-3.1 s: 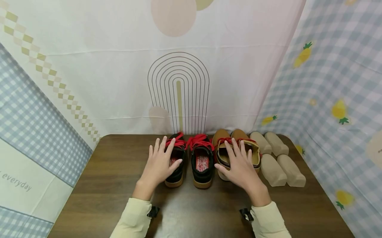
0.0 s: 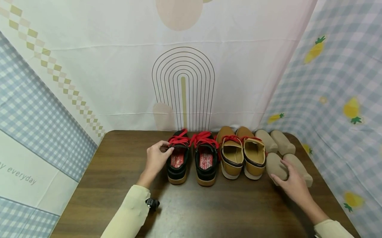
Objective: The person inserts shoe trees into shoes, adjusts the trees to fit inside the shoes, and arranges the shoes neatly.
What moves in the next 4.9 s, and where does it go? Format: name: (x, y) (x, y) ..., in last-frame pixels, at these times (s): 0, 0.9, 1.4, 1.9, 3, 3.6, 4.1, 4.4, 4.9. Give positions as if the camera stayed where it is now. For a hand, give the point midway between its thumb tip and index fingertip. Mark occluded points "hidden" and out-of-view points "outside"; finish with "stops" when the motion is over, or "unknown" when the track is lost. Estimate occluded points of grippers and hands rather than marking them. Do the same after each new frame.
beige foam shoe tree: (276, 167) (276, 168) (276, 168) (277, 168) (275, 169) (278, 164) (281, 157) (278, 154) (263, 153)
right hand: (277, 166) (277, 171) (277, 171) (277, 171) (278, 172) (283, 169) (285, 161) (281, 158) (267, 156)

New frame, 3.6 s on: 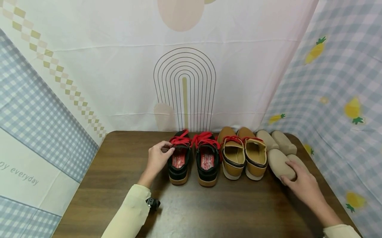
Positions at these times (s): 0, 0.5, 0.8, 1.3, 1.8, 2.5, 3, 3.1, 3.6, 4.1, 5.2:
beige foam shoe tree: (281, 165) (283, 157) (280, 154) (266, 153) (249, 152) (226, 155) (213, 157) (211, 158) (201, 161) (194, 162) (183, 159)
right hand: (284, 169) (287, 161) (283, 158) (269, 156) (253, 156) (231, 158) (219, 160) (217, 161) (207, 165) (198, 167) (185, 162)

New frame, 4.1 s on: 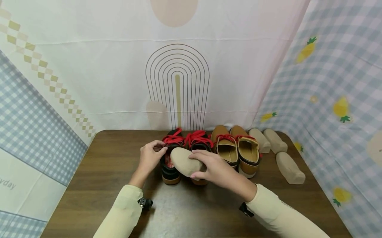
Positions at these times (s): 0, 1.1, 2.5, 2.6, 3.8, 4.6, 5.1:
beige foam shoe tree: (187, 162) (176, 159) (175, 159) (174, 159) (173, 160) stops
right hand: (191, 167) (178, 161) (178, 157) (178, 157) (174, 156) (172, 154) (171, 152)

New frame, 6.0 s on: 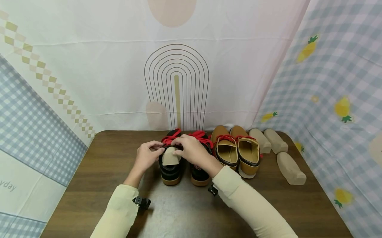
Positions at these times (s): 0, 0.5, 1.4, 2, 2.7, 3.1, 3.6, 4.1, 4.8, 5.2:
left hand: (166, 147) (166, 147) (166, 146) (166, 147) (166, 146) (165, 146) (165, 146) (166, 146) (167, 143) (174, 141)
right hand: (173, 150) (171, 149) (170, 150) (170, 150) (171, 149) (171, 147) (171, 146) (173, 147) (194, 145) (207, 149)

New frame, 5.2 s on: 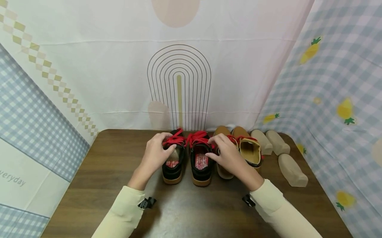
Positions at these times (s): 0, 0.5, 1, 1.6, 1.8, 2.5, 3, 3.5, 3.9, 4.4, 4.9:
left hand: (176, 141) (190, 142) (198, 143) stops
right hand: (208, 149) (224, 154) (243, 159) (266, 160) (274, 161) (292, 167) (292, 171) stops

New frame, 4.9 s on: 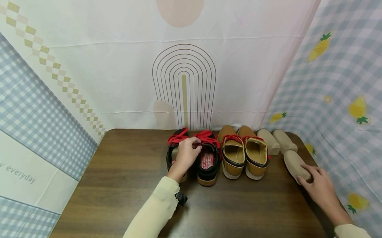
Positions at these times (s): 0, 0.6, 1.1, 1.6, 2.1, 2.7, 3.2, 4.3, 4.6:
beige foam shoe tree: (296, 166) (292, 162) (287, 160) (277, 155) (265, 155) (255, 156) (242, 158) (225, 160) (221, 162)
right hand: (301, 171) (298, 168) (292, 165) (284, 162) (272, 161) (262, 160) (251, 162) (234, 164) (230, 165)

